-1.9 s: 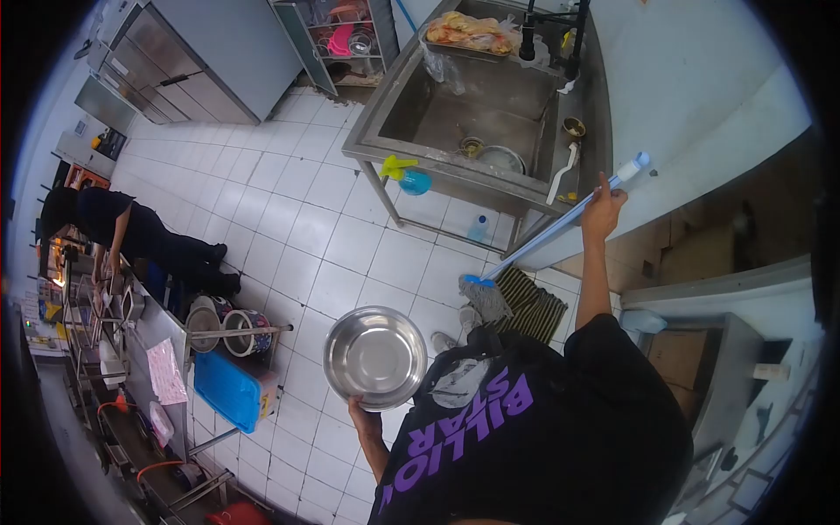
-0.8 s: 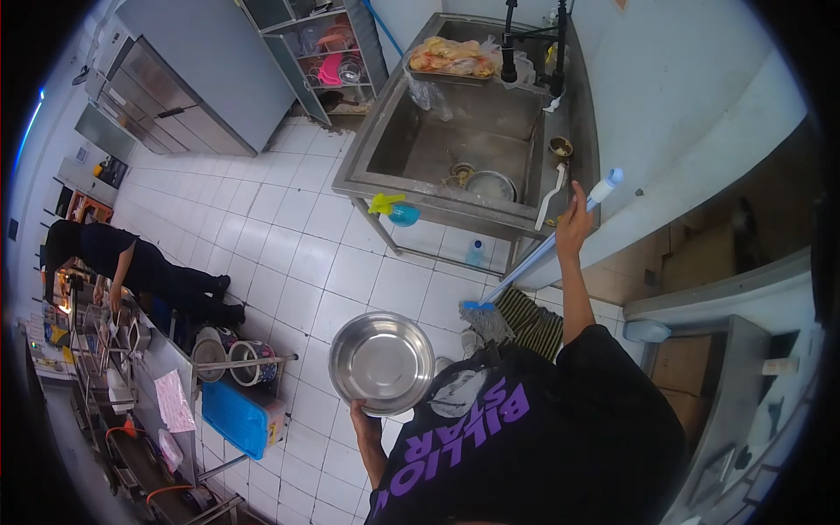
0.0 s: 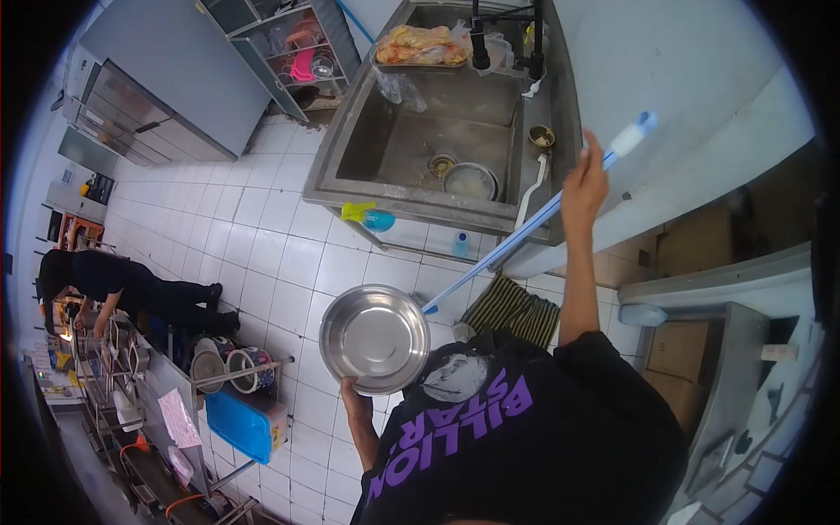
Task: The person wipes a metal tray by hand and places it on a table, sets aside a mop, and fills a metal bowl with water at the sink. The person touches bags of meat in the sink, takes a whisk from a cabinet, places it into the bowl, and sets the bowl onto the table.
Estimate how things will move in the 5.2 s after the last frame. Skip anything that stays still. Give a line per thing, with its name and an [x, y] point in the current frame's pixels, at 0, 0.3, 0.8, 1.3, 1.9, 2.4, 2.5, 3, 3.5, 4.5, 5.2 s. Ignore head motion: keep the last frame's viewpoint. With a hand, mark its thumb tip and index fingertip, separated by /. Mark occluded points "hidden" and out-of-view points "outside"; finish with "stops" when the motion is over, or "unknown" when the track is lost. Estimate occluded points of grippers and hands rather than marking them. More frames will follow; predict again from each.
steel mixing bowl: [374, 339] [361, 324] [297, 266] [320, 165] [445, 102] [469, 95] stops
mop with light blue handle: [532, 226] [513, 246] [469, 248] [465, 232] hidden hidden hidden hidden hidden hidden hidden
left hand: [354, 378]/[356, 363] [339, 363]/[343, 346] [264, 297]/[275, 287] [291, 191]/[304, 186] [435, 120]/[427, 119] [461, 114]/[450, 113] [462, 115]/[452, 116] [460, 125]/[452, 125] stops
right hand: [587, 152]/[589, 132] [553, 197]/[557, 180] [551, 186]/[568, 165] [507, 106]/[523, 93] [513, 65]/[519, 58] [499, 54]/[497, 45] [489, 52]/[489, 40] [469, 36]/[479, 30] [473, 45]/[479, 35] stops

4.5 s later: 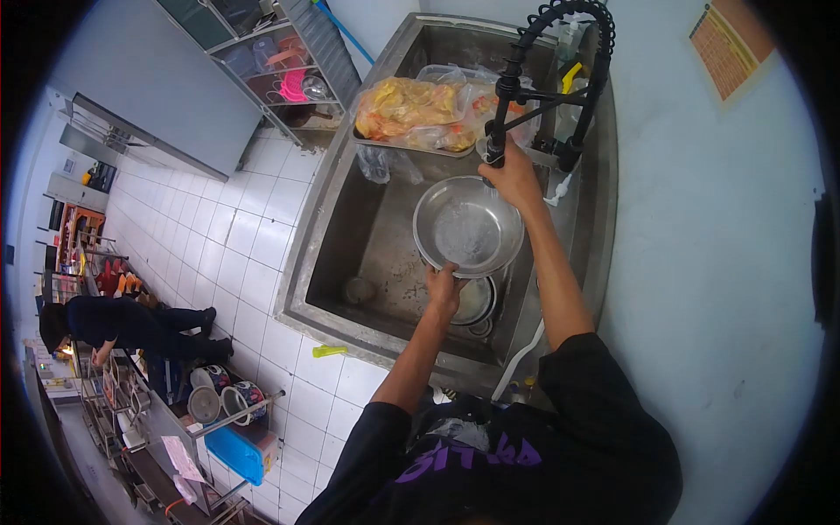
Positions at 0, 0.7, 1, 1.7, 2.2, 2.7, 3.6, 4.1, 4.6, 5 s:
steel mixing bowl: [469, 227] [471, 223] [469, 227] [476, 227] [482, 229] [482, 224] [489, 227] [487, 230] stops
left hand: [456, 265]/[442, 250] [455, 263]/[441, 248] [455, 265]/[440, 250] [463, 267]/[448, 253] [467, 270]/[452, 253] [467, 264]/[453, 249] [475, 266]/[463, 252] stops
right hand: [484, 166]/[494, 139] [484, 170]/[496, 141] [480, 169]/[492, 139] [484, 164]/[499, 143] [483, 164]/[498, 146] [515, 156]/[519, 134] [532, 149]/[534, 139] stops

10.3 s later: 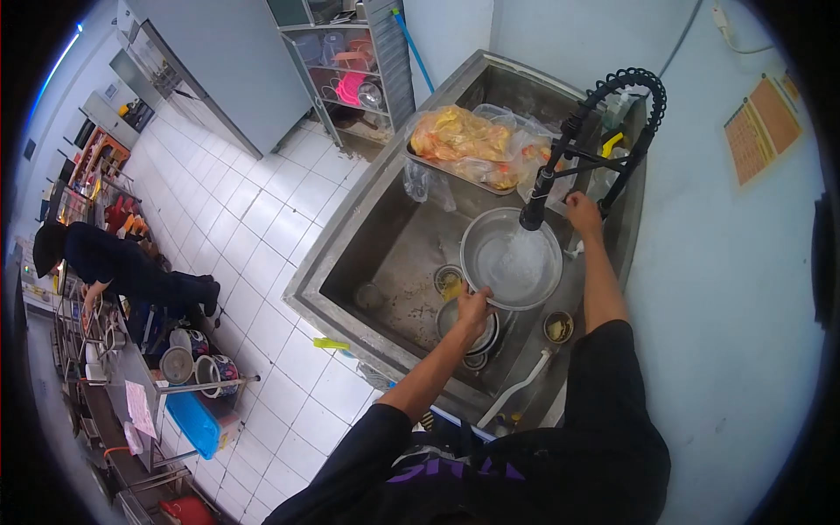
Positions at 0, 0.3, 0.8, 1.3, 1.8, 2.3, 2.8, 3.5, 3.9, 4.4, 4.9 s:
steel mixing bowl: [511, 259] [499, 275] [413, 360] [240, 419] [200, 378] [209, 291] [244, 182] [377, 180] [444, 226] [485, 237] [486, 260]
black faucet lever: [576, 198] [575, 202] [532, 240] hidden hidden hidden hidden hidden [568, 184] [563, 189] [568, 196]
left hand: [489, 293]/[478, 274] [477, 309]/[468, 291] [376, 394]/[377, 362] [232, 447]/[229, 421] [198, 415]/[196, 394] [190, 323]/[194, 300] [216, 208]/[226, 195] [343, 170]/[367, 163] [412, 213]/[434, 210] [452, 217]/[472, 214] [464, 231]/[473, 237]
right hand: [571, 200]/[571, 197] [568, 210]/[574, 194] [555, 284]/[577, 264] [346, 436]/[349, 429] [358, 452]/[363, 449] [236, 324]/[245, 323] [272, 196]/[298, 194] [462, 137]/[484, 148] [557, 187]/[570, 192] [557, 181]/[570, 199] [555, 175]/[565, 198]

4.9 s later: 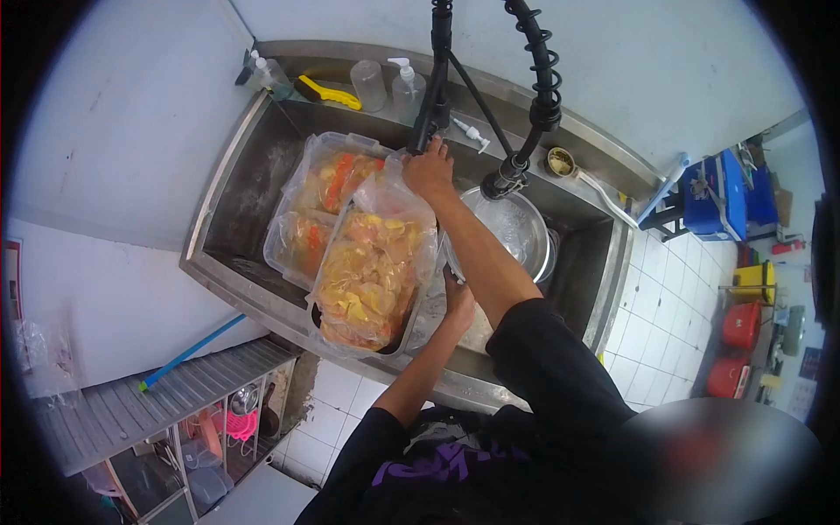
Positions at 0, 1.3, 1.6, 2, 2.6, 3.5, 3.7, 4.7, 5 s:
steel mixing bowl: [499, 240] [499, 331] [436, 397] [280, 472] outside outside [258, 524] [278, 472] [313, 444]
metal whisk: hidden hidden hidden hidden hidden hidden hidden [283, 483] [333, 434]
left hand: [473, 269]/[463, 258] [474, 366]/[455, 335] [411, 435]/[395, 402] [304, 500]/[287, 482] outside outside outside [287, 510]/[271, 489] [309, 482]/[295, 454]
right hand: [404, 158]/[426, 148] [398, 208]/[412, 167] [348, 320]/[350, 255] [164, 520]/[140, 494] unknown

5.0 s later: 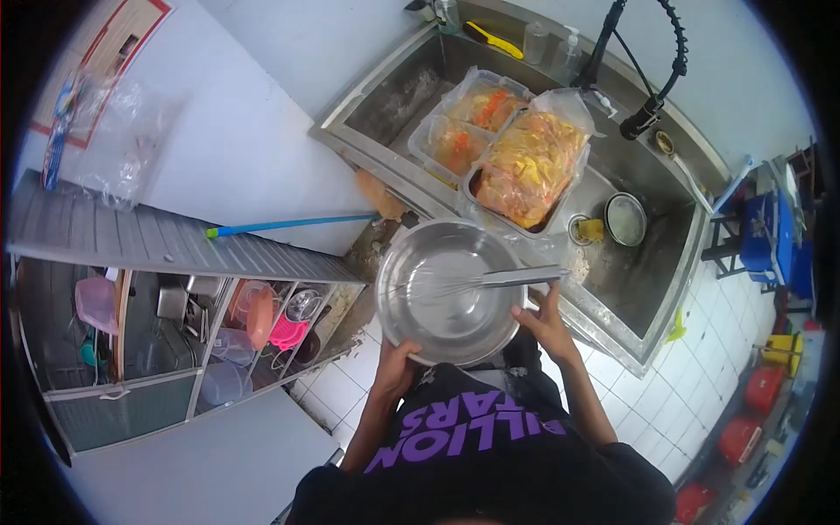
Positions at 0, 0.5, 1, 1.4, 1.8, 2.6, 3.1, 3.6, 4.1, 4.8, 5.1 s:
steel mixing bowl: [450, 293] [540, 244] [560, 251] [530, 261] [522, 261] [524, 262] [523, 258] [525, 259] [518, 273] [523, 254] [523, 258]
metal whisk: [482, 281] [570, 254] [576, 272] [542, 284] [532, 281] [533, 283] [534, 280] [538, 286] [530, 301] [535, 278] [534, 286]
small bag of meat with orange print: [455, 144] [455, 144] [467, 154] [469, 161] [467, 165] [465, 163] [459, 164] [465, 145] [459, 164] [463, 155] [467, 145]
left hand: [415, 350]/[404, 318] [495, 256]/[490, 220] [468, 131]/[470, 120] [478, 135]/[481, 135] [477, 140]/[476, 141] [486, 130]/[490, 123] [469, 135]/[471, 135] [471, 121]/[472, 121] [451, 152]/[464, 141] [452, 137]/[458, 135] [454, 131]/[457, 129]
right hand: [518, 310]/[550, 278] [569, 302]/[563, 298] [530, 303]/[537, 301] [502, 303]/[507, 302] [490, 298]/[498, 298] [492, 300]/[506, 300] [493, 295]/[506, 299] [496, 297]/[508, 299] [477, 310]/[495, 311] [491, 286]/[506, 292] [494, 293]/[506, 301]

